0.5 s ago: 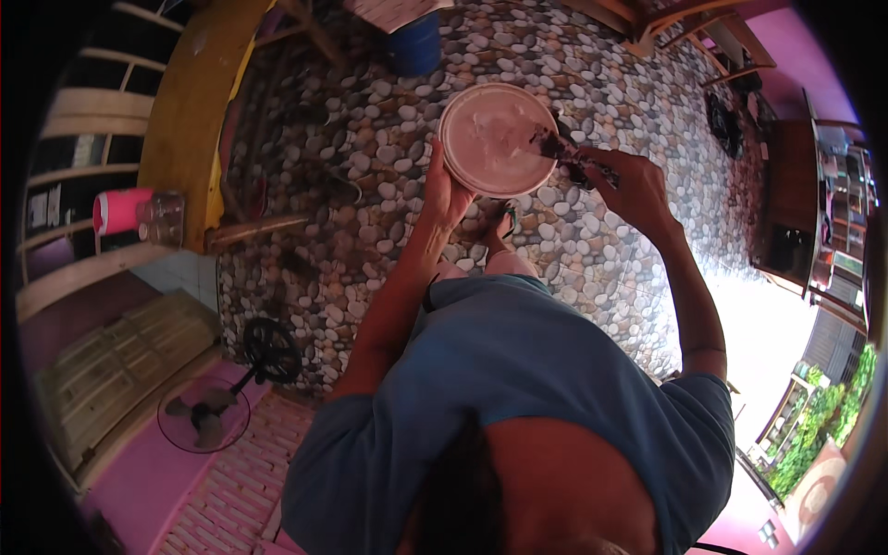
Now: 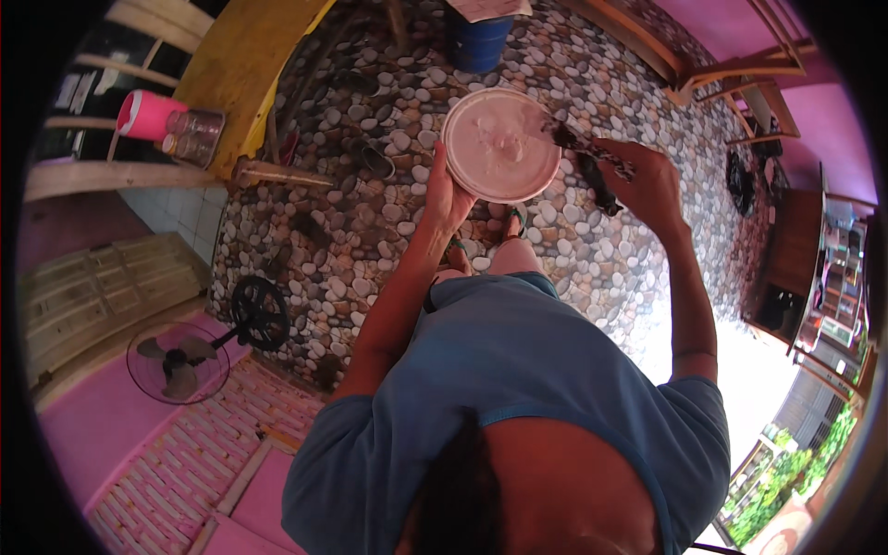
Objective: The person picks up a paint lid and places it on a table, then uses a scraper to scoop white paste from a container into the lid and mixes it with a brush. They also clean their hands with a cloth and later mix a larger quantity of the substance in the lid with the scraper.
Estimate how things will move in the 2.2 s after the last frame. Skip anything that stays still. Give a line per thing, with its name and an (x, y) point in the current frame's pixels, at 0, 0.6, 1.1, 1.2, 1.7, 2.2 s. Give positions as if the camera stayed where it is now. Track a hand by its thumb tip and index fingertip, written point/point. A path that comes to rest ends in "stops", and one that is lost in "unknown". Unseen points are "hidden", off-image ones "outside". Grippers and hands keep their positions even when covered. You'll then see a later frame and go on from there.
round paint lid with paste: (502, 144) (458, 141) (436, 135) (433, 138) (340, 193) (239, 297)
paint-stained brush: (588, 148) (511, 100) (454, 57) (433, 66) (326, 195) (233, 278)
left hand: (438, 141)/(470, 131) (391, 152)/(421, 135) (376, 153)/(400, 133) (372, 158)/(394, 137) (305, 235)/(315, 203) (232, 339)/(232, 310)
right hand: (608, 165)/(601, 146) (532, 101)/(522, 93) (470, 46)/(450, 45) (445, 54)/(428, 53) (348, 176)/(339, 179) (245, 249)/(234, 268)

